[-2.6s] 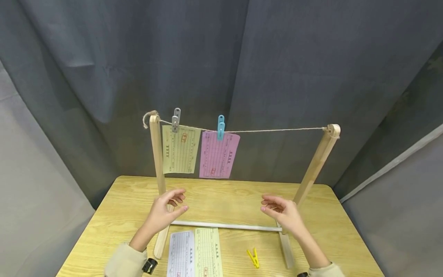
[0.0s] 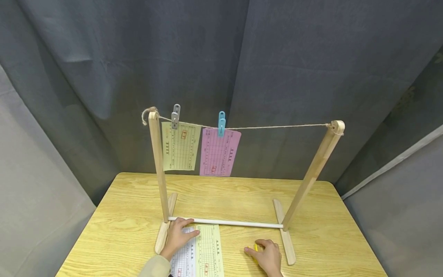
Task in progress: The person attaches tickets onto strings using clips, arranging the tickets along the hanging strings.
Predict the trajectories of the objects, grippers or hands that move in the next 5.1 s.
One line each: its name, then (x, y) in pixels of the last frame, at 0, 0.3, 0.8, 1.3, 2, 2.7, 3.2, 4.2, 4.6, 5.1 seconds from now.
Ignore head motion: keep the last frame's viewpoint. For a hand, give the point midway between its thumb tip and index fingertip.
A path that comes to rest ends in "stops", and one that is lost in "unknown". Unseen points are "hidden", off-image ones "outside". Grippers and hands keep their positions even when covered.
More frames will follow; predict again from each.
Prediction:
pale yellow ticket: (209, 252) (209, 252) (209, 253) (208, 255) (207, 254) (207, 251) (209, 248) (216, 236) (217, 233) (220, 228)
yellow clip: (256, 248) (256, 248) (255, 248) (254, 249) (258, 245) (262, 248) (262, 245) (266, 233) (267, 227) (269, 220)
left hand: (204, 223) (206, 225) (207, 232) (208, 233) (207, 234) (208, 228) (208, 226) (214, 223) (215, 219) (217, 214)
right hand: (256, 243) (255, 243) (254, 244) (257, 246) (261, 243) (265, 240) (266, 236) (270, 224) (271, 218) (274, 211)

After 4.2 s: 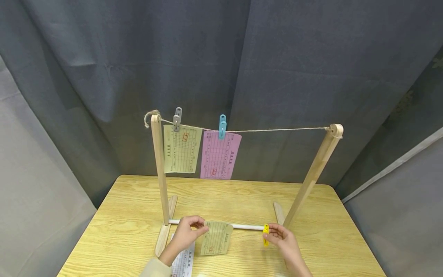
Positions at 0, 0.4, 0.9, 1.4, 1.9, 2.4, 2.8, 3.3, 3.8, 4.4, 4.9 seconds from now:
pale yellow ticket: (216, 239) (218, 234) (221, 229) (226, 225) (232, 221) (239, 214) (242, 206) (245, 195) (251, 184) (258, 171) (261, 165)
yellow clip: (266, 235) (267, 229) (269, 222) (271, 213) (273, 204) (276, 192) (280, 182) (284, 170) (291, 154) (293, 135) (286, 123)
left hand: (214, 226) (215, 221) (218, 216) (222, 212) (228, 208) (233, 200) (235, 192) (239, 180) (243, 169) (250, 155) (253, 148)
right hand: (270, 227) (271, 221) (274, 214) (277, 205) (279, 196) (282, 184) (287, 174) (291, 162) (299, 146) (304, 128) (296, 116)

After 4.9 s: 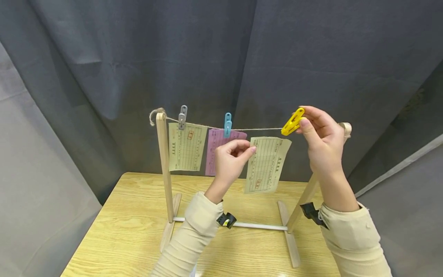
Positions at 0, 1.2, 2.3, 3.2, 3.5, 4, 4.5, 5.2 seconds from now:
pale yellow ticket: (267, 164) (263, 157) (260, 159) (259, 157) (264, 157) stops
yellow clip: (293, 122) (272, 124) (269, 127) stops
left hand: (259, 147) (255, 141) (255, 141) (254, 141) (253, 142) (250, 149) (241, 162) (224, 182)
right hand: (303, 114) (279, 115) (275, 120) (288, 123) (293, 132) (300, 145) (302, 159) (305, 180)

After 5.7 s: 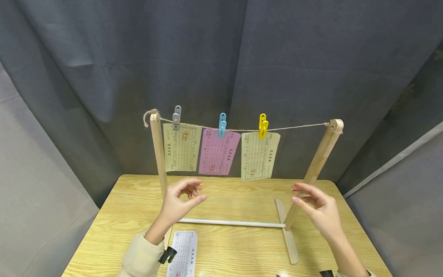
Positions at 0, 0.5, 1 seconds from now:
left hand: (210, 189) (199, 197) (193, 208)
right hand: (299, 190) (292, 204) (290, 215)

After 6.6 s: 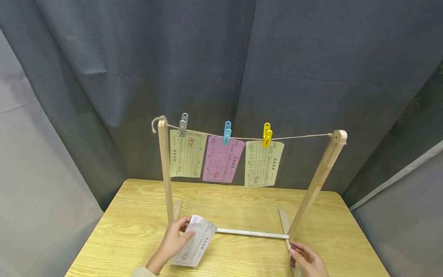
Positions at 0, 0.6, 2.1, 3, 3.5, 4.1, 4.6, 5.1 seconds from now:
white ticket: (195, 242) (207, 237) (244, 221) (261, 205) (269, 196) (281, 187) (293, 181) (299, 172)
dark purple clip: (293, 257) (296, 244) (308, 202) (315, 176) (318, 162) (324, 142) (327, 125) (322, 121)
left hand: (202, 224) (213, 221) (245, 207) (260, 190) (267, 181) (278, 172) (288, 166) (294, 159)
right hand: (295, 241) (298, 230) (313, 196) (321, 173) (325, 160) (331, 139) (336, 121) (331, 115)

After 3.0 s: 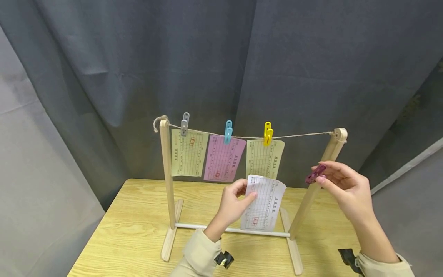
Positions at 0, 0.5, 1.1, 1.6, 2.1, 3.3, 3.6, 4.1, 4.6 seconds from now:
white ticket: (262, 203) (270, 195) (282, 185) (294, 180) (300, 171) (301, 165) stops
dark purple clip: (316, 174) (319, 160) (325, 141) (327, 123) (323, 120) (317, 128) (314, 133) stops
left hand: (261, 188) (268, 180) (279, 170) (289, 165) (295, 157) (297, 152) stops
right hand: (322, 171) (325, 158) (332, 138) (336, 119) (332, 113) (325, 118) (321, 124) stops

